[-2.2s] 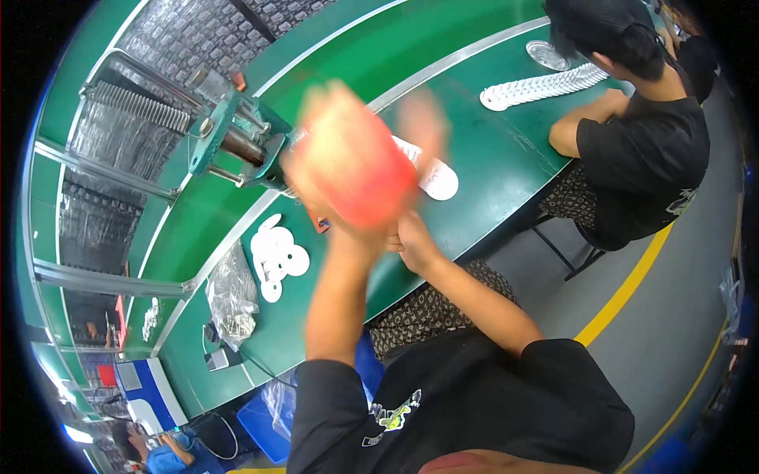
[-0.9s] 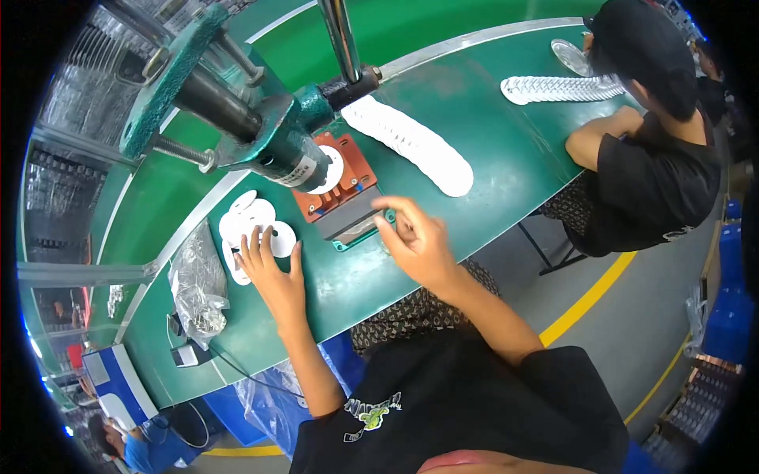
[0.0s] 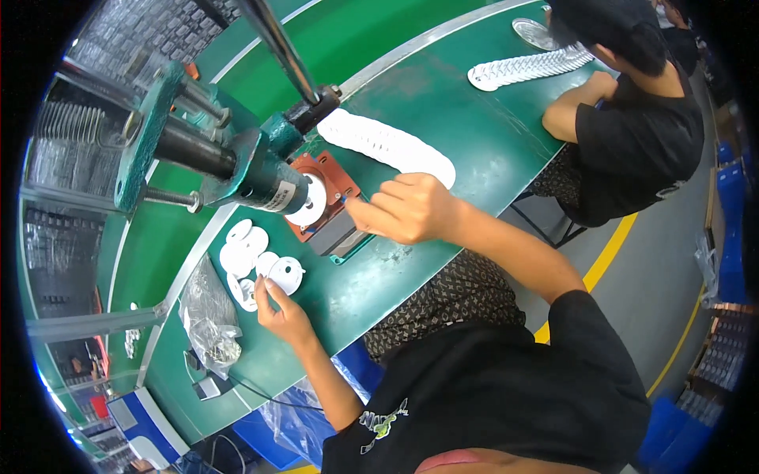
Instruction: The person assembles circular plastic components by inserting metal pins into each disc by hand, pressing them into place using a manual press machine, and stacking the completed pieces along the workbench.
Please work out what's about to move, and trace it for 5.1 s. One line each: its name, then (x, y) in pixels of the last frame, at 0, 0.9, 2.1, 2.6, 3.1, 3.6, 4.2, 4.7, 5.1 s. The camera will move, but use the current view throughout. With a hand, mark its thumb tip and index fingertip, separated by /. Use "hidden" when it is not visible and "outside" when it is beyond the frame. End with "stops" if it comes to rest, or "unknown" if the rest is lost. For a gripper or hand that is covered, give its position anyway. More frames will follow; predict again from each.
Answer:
white plastic disc: (308, 200) (318, 217) (455, 184) (445, 177) stops
white plastic disc: (285, 275) (285, 275) (285, 275) (285, 275) (286, 276) (323, 279) (334, 298) (349, 300) (349, 299)
thin metal pins: hidden hidden hidden hidden (470, 303) (396, 266) (364, 275) hidden hidden
left hand: (267, 282)/(265, 275) (265, 271)/(263, 266) (276, 272)/(277, 270) (267, 279)/(267, 271) (265, 283)/(267, 274) (344, 299)/(332, 298) (352, 305)/(322, 303) (367, 309)/(342, 310) (367, 309)/(342, 309)
right hand: (362, 215)/(347, 197) (346, 233)/(333, 214) (455, 207)/(461, 164) (473, 204)/(468, 191) (464, 280)/(446, 279) (380, 243)/(363, 250) (370, 260)/(366, 262) (370, 282)/(366, 275) (371, 280)/(369, 276)

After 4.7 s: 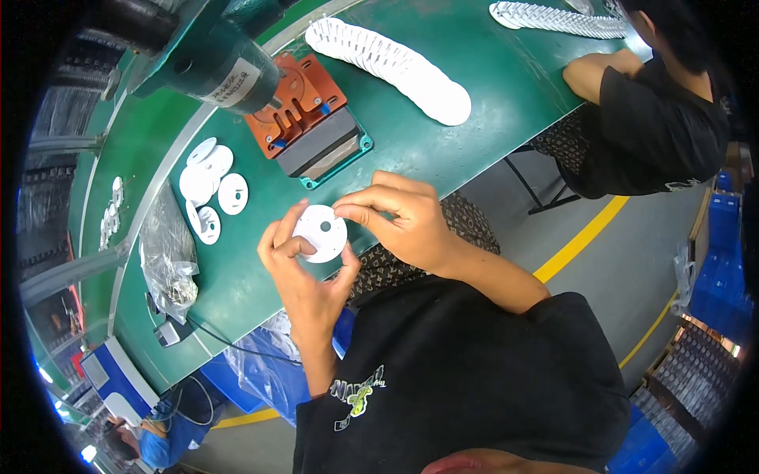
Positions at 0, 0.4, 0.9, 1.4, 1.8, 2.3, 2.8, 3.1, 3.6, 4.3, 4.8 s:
white plastic disc: (319, 233) (319, 231) (320, 229) (322, 228) (324, 227) (343, 212) (280, 127) (279, 114) (276, 94) stops
right hand: (347, 213)/(343, 204) (349, 210)/(347, 205) (351, 209)/(349, 200) (352, 207)/(349, 198) (347, 223)/(342, 205) (360, 180)/(349, 205) (346, 149)/(333, 140) (323, 184)/(356, 107) (327, 178)/(354, 112) (324, 175)/(356, 115) (331, 171)/(353, 114)

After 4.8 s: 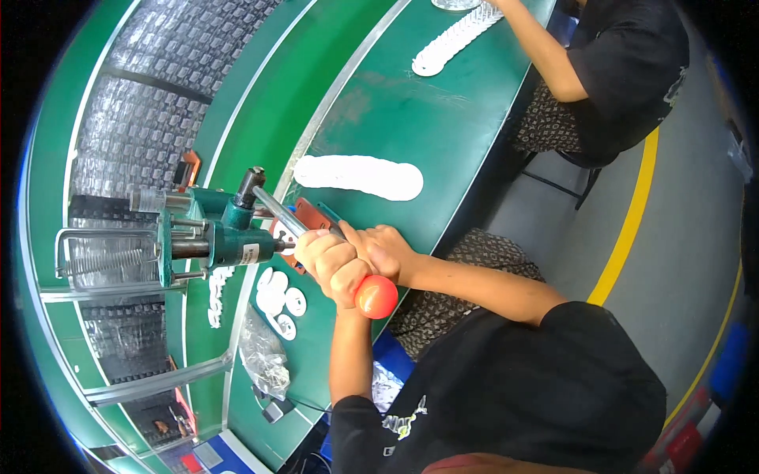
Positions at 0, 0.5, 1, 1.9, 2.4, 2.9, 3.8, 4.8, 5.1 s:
press lever with red knob: (311, 239) (161, 177) stops
white plastic disc: (286, 236) (286, 236) (287, 237) (423, 189) (408, 186) stops
white plastic disc: (295, 302) (295, 302) (295, 302) (295, 302) (295, 302) (295, 302) (333, 308) (373, 293) (375, 293)
thin metal pins: hidden hidden hidden hidden hidden hidden (369, 262) (356, 239) (352, 277)
left hand: (372, 235)/(375, 260) (247, 323)/(233, 302) (303, 254)/(280, 232) (397, 254)/(401, 242) (408, 256)/(412, 247) (376, 280)/(377, 270) (309, 321)/(319, 305) (347, 295)/(365, 303) (352, 295)/(365, 298)
right hand: (351, 266)/(345, 223) (349, 274)/(346, 221) (350, 273)/(347, 220) (421, 215)/(427, 170) (409, 209)/(416, 166) (513, 198)/(500, 183) (385, 261)/(371, 262) (365, 232)/(360, 240) (357, 273)/(367, 267)

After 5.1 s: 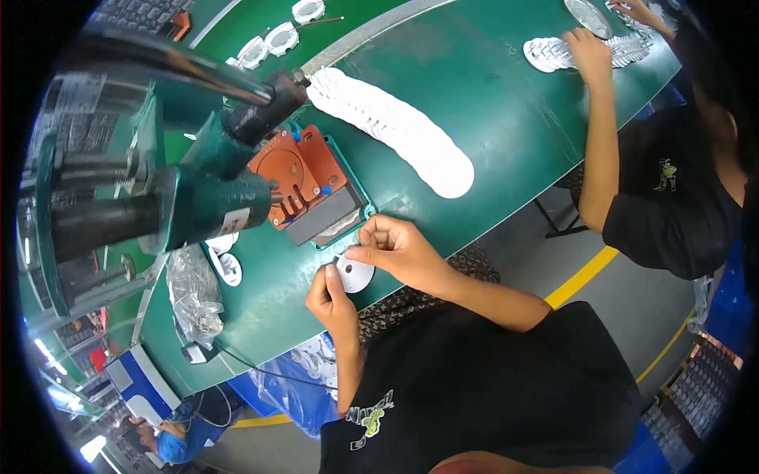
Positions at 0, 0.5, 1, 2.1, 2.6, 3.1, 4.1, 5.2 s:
white plastic disc: (353, 270) (351, 280) (350, 272) hidden (342, 287) (363, 290) (296, 184) (282, 177)
left hand: (328, 267)/(340, 272) (320, 271)/(337, 282) (331, 253)/(345, 268) (328, 260)/(315, 251) (309, 287)/(300, 279) (358, 309)/(336, 281) (309, 203)/(293, 184) (314, 194)/(275, 167)
right hand: (350, 253)/(363, 248) (356, 256)/(347, 253) (359, 255)/(356, 245) (336, 276)/(337, 253) (354, 290)/(365, 279) (369, 258)/(382, 276) (358, 246)/(370, 197) (355, 246)/(366, 193)

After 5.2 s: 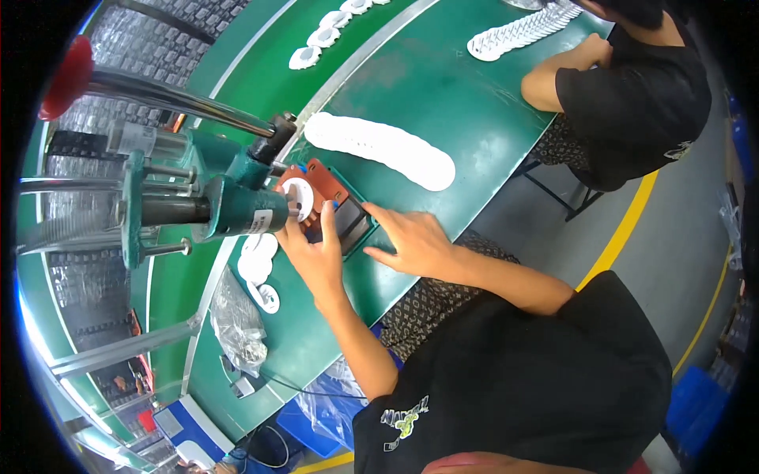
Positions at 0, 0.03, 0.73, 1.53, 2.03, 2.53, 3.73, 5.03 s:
press lever with red knob: (160, 96) (160, 96) (178, 104) (178, 97) stops
white plastic disc: (296, 199) (297, 199) (295, 200) (295, 200) (297, 202) (389, 257) (447, 184) (445, 177)
white plastic disc: (267, 245) (267, 245) (267, 245) (267, 245) (267, 245) (267, 245) (267, 245) (318, 282)
left hand: (325, 211)/(291, 196) (325, 209)/(291, 193) (142, 32)/(145, 34) (271, 245)/(273, 231) (311, 222)/(288, 202) (365, 266)/(382, 262) (466, 235)/(461, 206) (327, 296)/(316, 290)
right hand: (370, 252)/(369, 204) (370, 252)/(369, 205) (357, 243)/(363, 199) (365, 231)/(368, 193) (367, 239)/(368, 199) (402, 278)/(394, 228) (491, 220)/(467, 223) (379, 273)/(370, 276)

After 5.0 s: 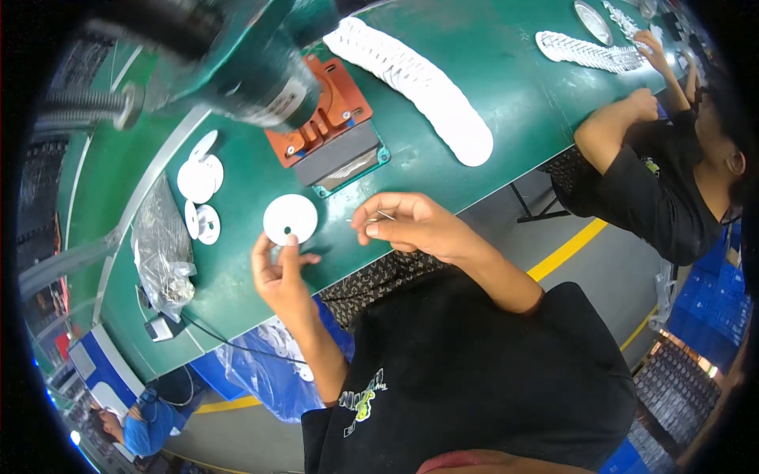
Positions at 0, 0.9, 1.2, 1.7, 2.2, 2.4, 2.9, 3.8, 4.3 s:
white plastic disc: (291, 219) (335, 211) (333, 216) (340, 217) (340, 219) (340, 219) (354, 226) (309, 100) (309, 100)
left hand: (288, 237)/(272, 226) (338, 231)/(316, 207) (335, 235)/(314, 211) (338, 239)/(318, 212) (337, 236)/(316, 215) (337, 236)/(317, 217) (341, 260)/(308, 229) (318, 237)/(278, 153) unknown
right hand: (372, 226)/(356, 227) (333, 218)/(329, 225) (336, 233)/(327, 231) (344, 250)/(327, 244) (355, 250)/(331, 247) (355, 252)/(328, 247) (355, 213)/(351, 220) (343, 188)/(379, 123) (339, 186)/(371, 124)

